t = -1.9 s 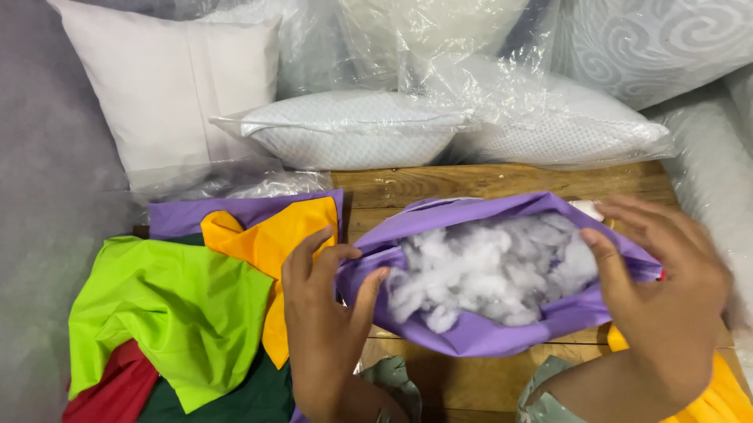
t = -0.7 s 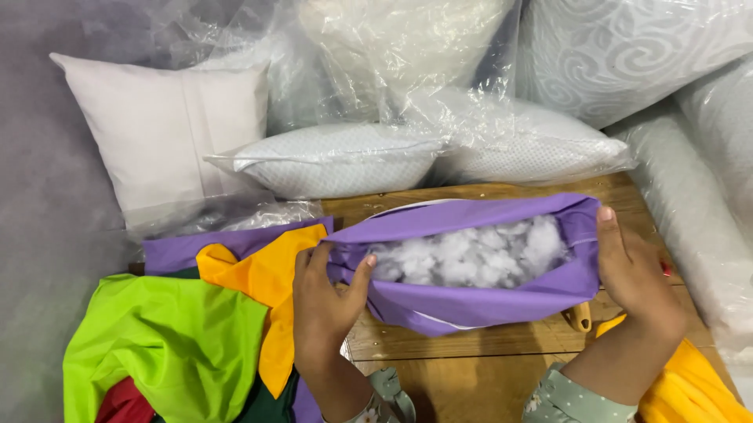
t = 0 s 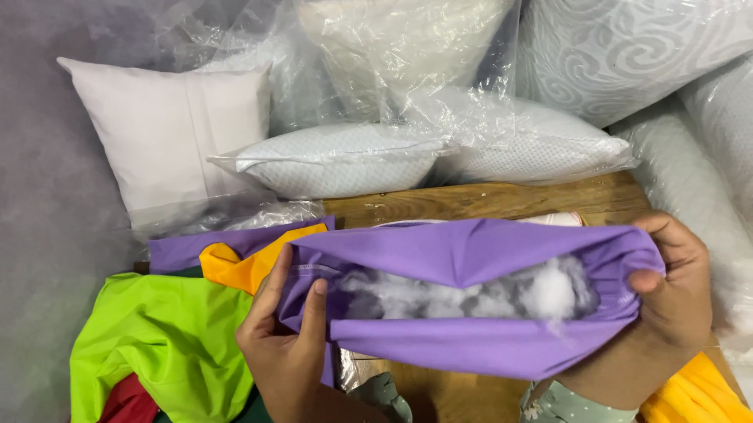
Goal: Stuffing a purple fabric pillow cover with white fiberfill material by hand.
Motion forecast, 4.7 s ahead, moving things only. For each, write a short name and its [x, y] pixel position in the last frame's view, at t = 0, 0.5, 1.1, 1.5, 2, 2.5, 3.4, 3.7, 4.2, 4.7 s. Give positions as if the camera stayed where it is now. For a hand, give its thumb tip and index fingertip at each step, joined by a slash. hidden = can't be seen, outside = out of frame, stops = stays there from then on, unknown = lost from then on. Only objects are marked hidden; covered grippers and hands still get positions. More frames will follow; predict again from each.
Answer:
purple fabric pillow cover: [468, 297] [451, 286] [465, 288] [465, 272] [462, 275] [463, 268] [476, 271] stops
left hand: [319, 283]/[283, 249] [314, 286]/[285, 249] [388, 282]/[392, 266] [337, 274]/[350, 274] [351, 297]/[336, 247] [474, 327]/[451, 317] [457, 385]/[450, 374] outside/[402, 418] outside outside
right hand: [639, 285]/[624, 245] [584, 219]/[611, 214] [564, 242]/[576, 227] [593, 224]/[563, 207] [569, 250]/[571, 190] [450, 259]/[432, 254] [465, 304]/[455, 288] [477, 309]/[475, 312] outside outside

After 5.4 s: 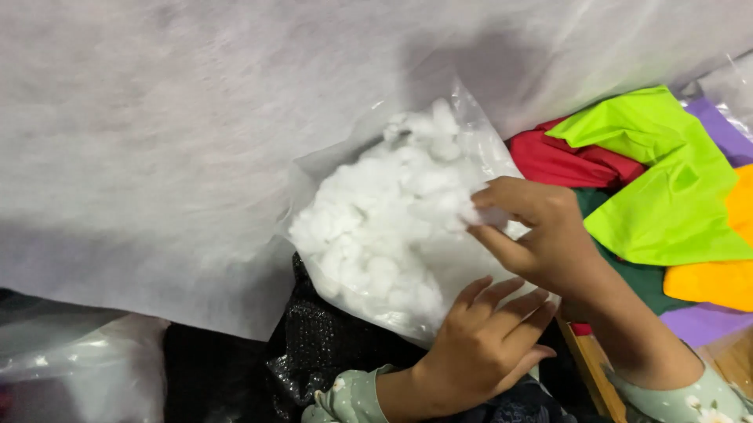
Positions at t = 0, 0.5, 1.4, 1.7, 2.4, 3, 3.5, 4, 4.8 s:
handful of white fiberfill: [485, 211] [702, 372] outside outside outside outside outside outside outside
left hand: [551, 349]/[553, 302] outside outside outside outside outside outside outside outside
right hand: [467, 222]/[475, 209] [745, 418]/outside outside outside outside outside outside outside outside

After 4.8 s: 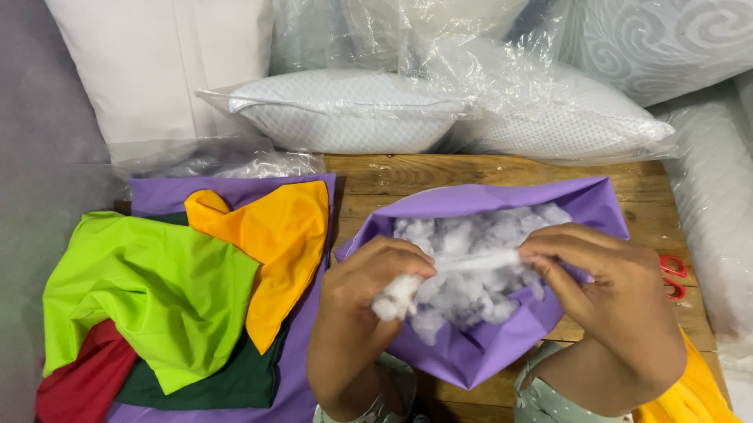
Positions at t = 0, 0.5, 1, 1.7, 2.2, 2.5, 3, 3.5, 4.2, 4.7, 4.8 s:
purple fabric pillow cover: [482, 276] [482, 276] [482, 276] [482, 276] [482, 276] [482, 276] [482, 276] [482, 276] [485, 280] [483, 237] [486, 243]
handful of white fiberfill: [418, 282] [406, 260] [455, 286] [461, 273] [440, 250] [429, 232] [488, 276] [471, 262] hidden hidden hidden
left hand: [417, 274]/[432, 275] [431, 275]/[407, 201] [399, 311]/[445, 278] [432, 273]/[435, 272] [439, 251]/[436, 254] [432, 237]/[430, 237] [481, 290]/[488, 278] [417, 271]/[419, 267] [436, 262]/[434, 236] [446, 321]/[430, 272] [448, 298]/[430, 274]
right hand: [532, 258]/[523, 254] [482, 269]/[489, 230] [490, 280]/[483, 270] [508, 267]/[496, 269] [478, 261]/[437, 240] [476, 244]/[469, 229] [507, 286]/[490, 294] [545, 258]/[531, 257] [504, 346]/[482, 306] [491, 260]/[482, 221] [501, 275]/[491, 223]

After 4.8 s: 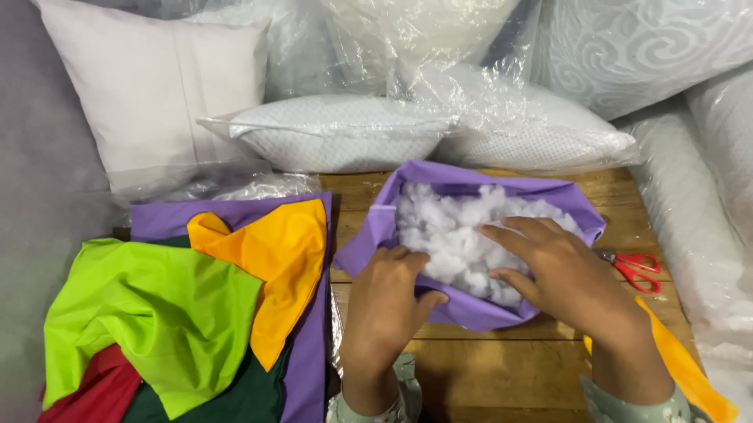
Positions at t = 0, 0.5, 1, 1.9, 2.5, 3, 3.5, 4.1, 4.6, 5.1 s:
purple fabric pillow cover: [476, 244] [485, 272] [464, 284] [445, 306] [460, 326] [471, 318] [446, 312] [461, 319] stops
left hand: [445, 299]/[427, 278] [394, 229]/[393, 219] [353, 243]/[351, 232] [350, 287]/[329, 260] [339, 415]/[310, 263] [388, 333]/[370, 304] [368, 308]/[373, 300] outside/[357, 403] outside outside
right hand: [493, 276]/[479, 228] [474, 293]/[452, 266] [570, 241]/[568, 233] [552, 305]/[528, 245] [580, 352]/[558, 257] [494, 343]/[477, 321] [493, 322]/[478, 287] [481, 397]/[479, 382] outside outside

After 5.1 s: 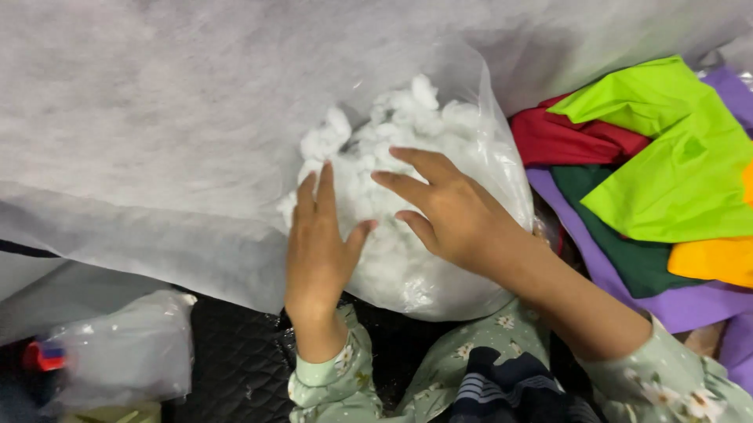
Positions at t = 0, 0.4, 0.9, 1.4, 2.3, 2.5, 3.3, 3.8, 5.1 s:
handful of white fiberfill: hidden [397, 219] [492, 215] [646, 249] outside outside outside outside outside
left hand: [374, 221]/[325, 163] [368, 235]/[399, 209] [468, 233]/[488, 202] [545, 304]/[425, 133] outside outside outside outside outside
right hand: [402, 215]/[377, 175] [440, 229]/[374, 176] [472, 217]/[476, 201] [633, 272]/[655, 220] outside outside outside outside outside

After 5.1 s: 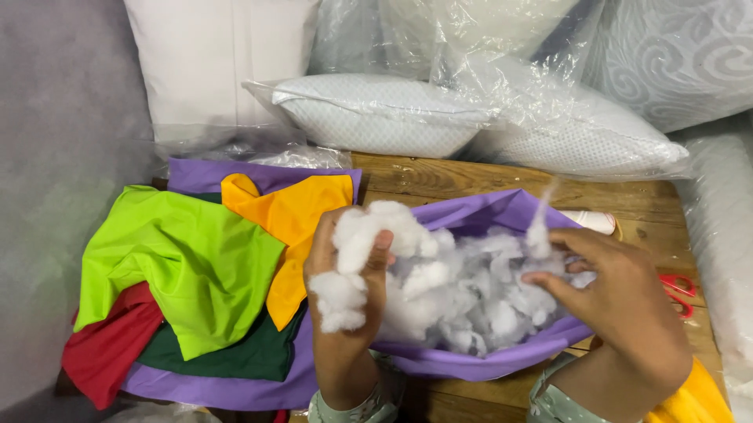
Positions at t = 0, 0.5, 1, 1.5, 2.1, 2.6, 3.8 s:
handful of white fiberfill: [365, 258] [411, 268] [355, 265] [369, 279] [296, 288] [356, 264] [447, 263]
left hand: [390, 231]/[369, 221] [425, 243]/[405, 224] [367, 236]/[342, 218] [357, 248]/[340, 230] [288, 250]/[274, 245] [379, 243]/[347, 209] [413, 278]/[429, 265]
right hand: [526, 282]/[541, 239] [490, 307]/[475, 307] [494, 286]/[497, 234] [520, 327]/[495, 294] [542, 262]/[555, 262] [515, 257]/[510, 243] [570, 265]/[559, 263]

